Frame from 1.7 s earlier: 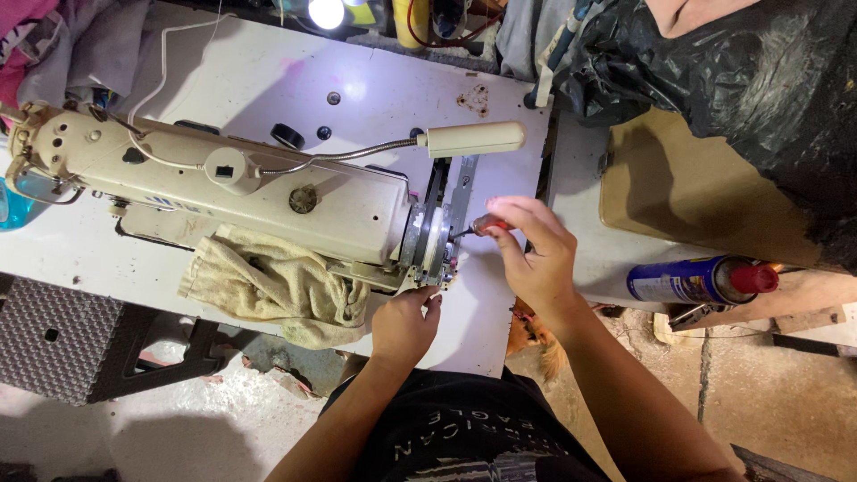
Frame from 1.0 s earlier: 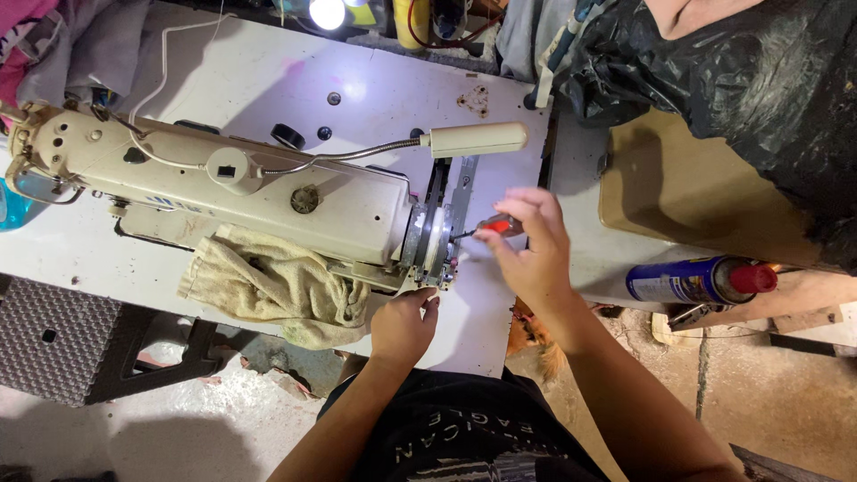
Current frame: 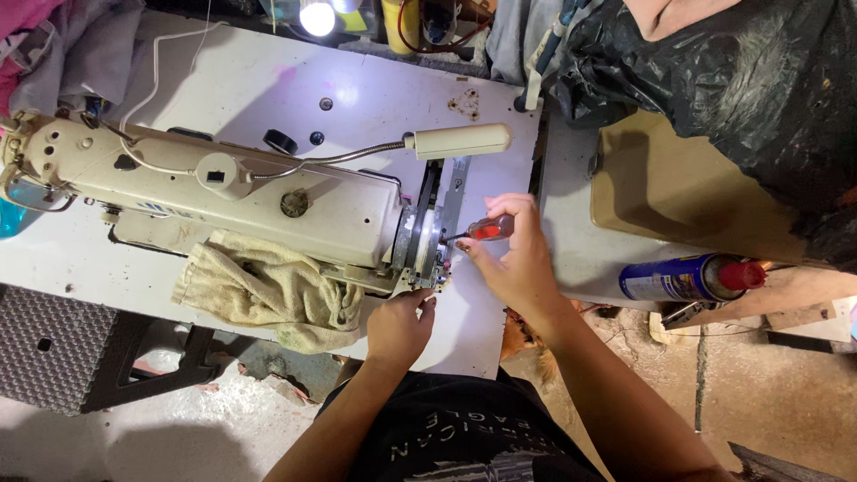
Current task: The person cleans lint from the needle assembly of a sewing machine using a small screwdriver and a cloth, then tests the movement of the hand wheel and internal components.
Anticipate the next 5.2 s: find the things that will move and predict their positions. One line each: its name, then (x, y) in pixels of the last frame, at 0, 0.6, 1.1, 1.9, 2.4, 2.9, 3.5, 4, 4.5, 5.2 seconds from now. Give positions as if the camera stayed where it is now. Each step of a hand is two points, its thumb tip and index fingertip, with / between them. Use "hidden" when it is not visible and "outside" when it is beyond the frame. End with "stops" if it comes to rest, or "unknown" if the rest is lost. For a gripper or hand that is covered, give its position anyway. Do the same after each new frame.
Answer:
red-handled screwdriver: (479, 230) (489, 224) (532, 218) (571, 242) (567, 240) (564, 242) (567, 235) (540, 238) (492, 241) (481, 236)
left hand: (429, 302)/(431, 293) (427, 303)/(428, 291) (468, 292)/(474, 284) (452, 246)/(440, 237) (446, 251)/(435, 242) (446, 254)/(437, 244) (495, 308)/(481, 315) (328, 302)/(329, 294) (396, 314)/(405, 320) (310, 305)/(315, 304)
right hand: (467, 240)/(495, 214) (495, 231)/(518, 183) (548, 219)/(563, 191) (588, 249)/(614, 223) (589, 244)/(612, 219) (583, 248)/(608, 222) (592, 240)/(615, 216) (565, 238)/(588, 208) (472, 252)/(486, 249) (450, 230)/(464, 232)

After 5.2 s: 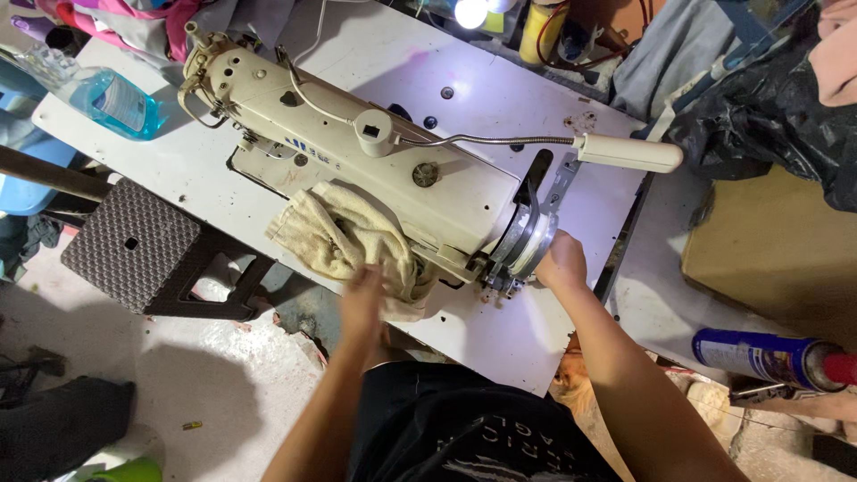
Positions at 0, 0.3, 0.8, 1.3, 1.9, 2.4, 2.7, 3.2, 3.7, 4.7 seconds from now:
red-handled screwdriver: (560, 253) (555, 250) (547, 245) (611, 283) (699, 416) (698, 413) (749, 375) (582, 315) (556, 303) (532, 319)
left hand: (380, 272)/(383, 273) (310, 255)/(297, 260) (336, 265)/(325, 262) (544, 293)/(565, 307) (654, 301)/(656, 296) (646, 293)/(682, 281) (620, 324)/(635, 312) (495, 326)/(488, 313) (490, 316)/(493, 309) (504, 315)/(503, 297)
right hand: (530, 238)/(541, 244) (529, 244)/(537, 253) (536, 255)/(539, 249) (581, 293)/(588, 291) (699, 371)/(698, 373) (703, 370)/(702, 369) (782, 336)/(781, 340) (579, 320)/(614, 312) (551, 305)/(582, 296) (522, 330)/(523, 310)

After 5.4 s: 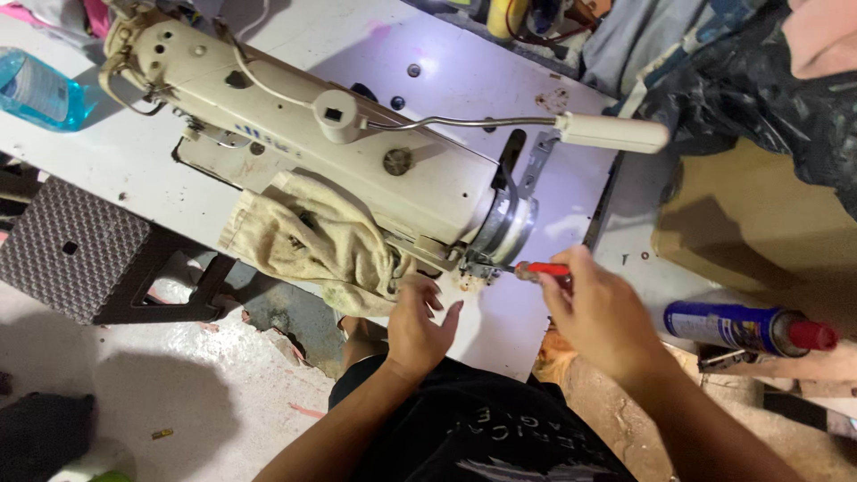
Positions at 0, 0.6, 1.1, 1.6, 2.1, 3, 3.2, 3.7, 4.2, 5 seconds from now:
left hand: (463, 306)/(437, 287) (476, 299)/(461, 271) (472, 296)/(466, 258) (471, 297)/(465, 261) (470, 298)/(464, 262) (467, 302)/(455, 273) (480, 309)/(474, 302) (503, 300)/(503, 295) (506, 301)/(507, 297) (511, 290)/(512, 287)
right hand: (542, 282)/(561, 281) (535, 277)/(558, 263) (527, 287)/(554, 278) (519, 291)/(543, 275) (521, 279)/(547, 271) (516, 278)/(549, 274) (510, 274)/(540, 272) (536, 296)/(547, 280) (527, 267)/(556, 266) (563, 277)/(527, 252)

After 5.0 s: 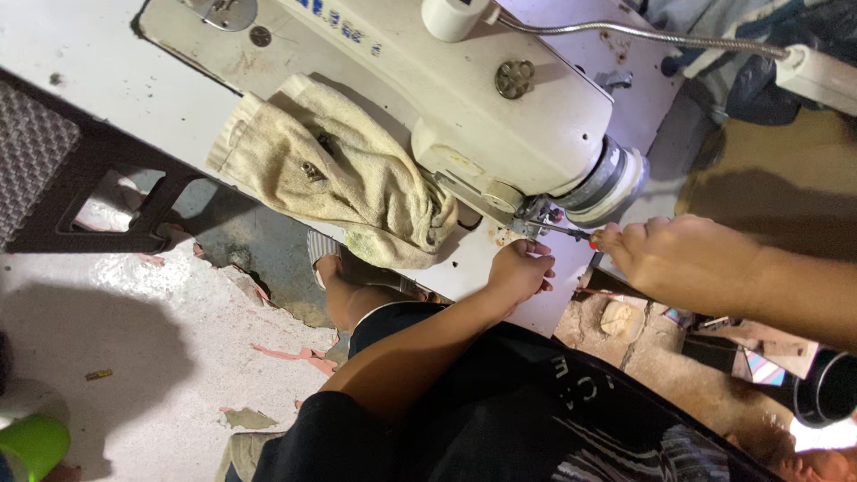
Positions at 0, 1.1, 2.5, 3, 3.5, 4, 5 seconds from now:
red-handled screwdriver: (593, 238) (590, 245) (604, 257) (593, 275) (595, 269) (640, 289) (670, 302)
left hand: (551, 259)/(549, 256) (562, 234)/(576, 239) (565, 241)/(577, 246) (548, 240)/(565, 244) (549, 245)/(562, 249) (515, 270)/(511, 264) (490, 260)/(494, 261)
right hand: (649, 255)/(608, 222) (620, 269)/(624, 251) (622, 280)/(649, 247) (617, 298)/(629, 280) (637, 301)/(639, 276) (641, 311)/(653, 294) (687, 310)/(707, 290)

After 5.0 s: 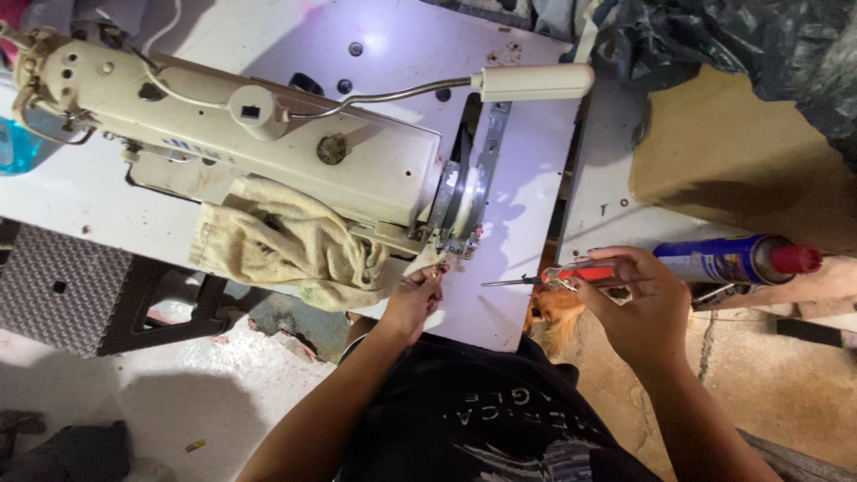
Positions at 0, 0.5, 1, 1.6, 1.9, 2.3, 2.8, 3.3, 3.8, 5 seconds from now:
red-handled screwdriver: (562, 277) (548, 277) (556, 272) (548, 270) (549, 272) (572, 262) (558, 197) (545, 191) (519, 198) (532, 163)
left hand: (440, 274)/(447, 273) (438, 287)/(445, 283) (408, 278)/(411, 275) (310, 234)/(307, 228) (316, 216)/(313, 207) (296, 236)/(290, 228) (467, 310)/(475, 298) (473, 290)/(486, 261) (463, 280)/(472, 252) (499, 247)/(482, 205)
right hand: (581, 281)/(591, 257) (567, 281)/(577, 258) (579, 277)/(590, 256) (567, 275)/(580, 252) (568, 278)/(580, 254) (596, 263)/(612, 242) (562, 197)/(583, 179) (550, 189)/(570, 171) (497, 203)/(526, 186) (541, 166)/(546, 129)

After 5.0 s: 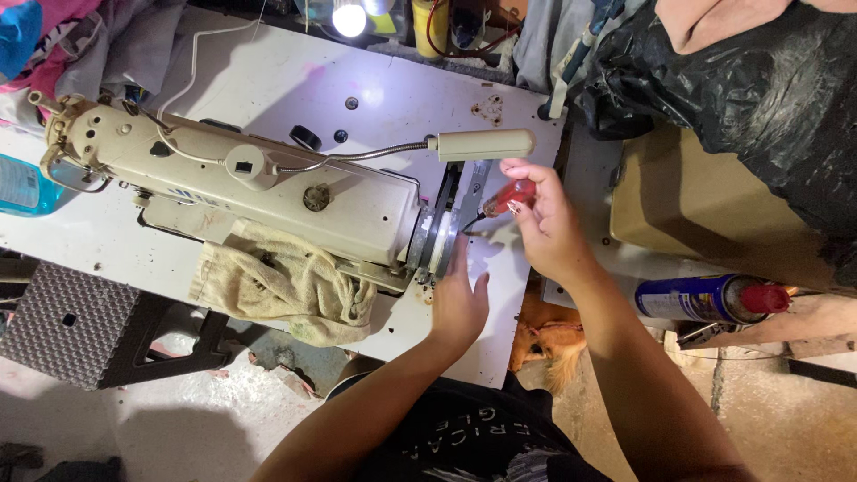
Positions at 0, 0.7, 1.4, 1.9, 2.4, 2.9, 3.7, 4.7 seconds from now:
red-handled screwdriver: (502, 204) (522, 219) (505, 229) (512, 218) (523, 231) (595, 239) (691, 292) (707, 297)
left hand: (483, 278)/(467, 239) (503, 232)/(506, 205) (496, 236)/(498, 218) (493, 234)/(501, 213) (497, 240)/(498, 226) (448, 260)/(458, 228) (467, 241)/(461, 229) (579, 261)/(583, 247)
right hand: (512, 206)/(512, 173) (541, 215)/(542, 168) (502, 229)/(534, 221) (515, 217)/(528, 201) (524, 228)/(531, 211) (624, 210)/(643, 189) (728, 260)/(731, 245) (746, 279)/(769, 268)

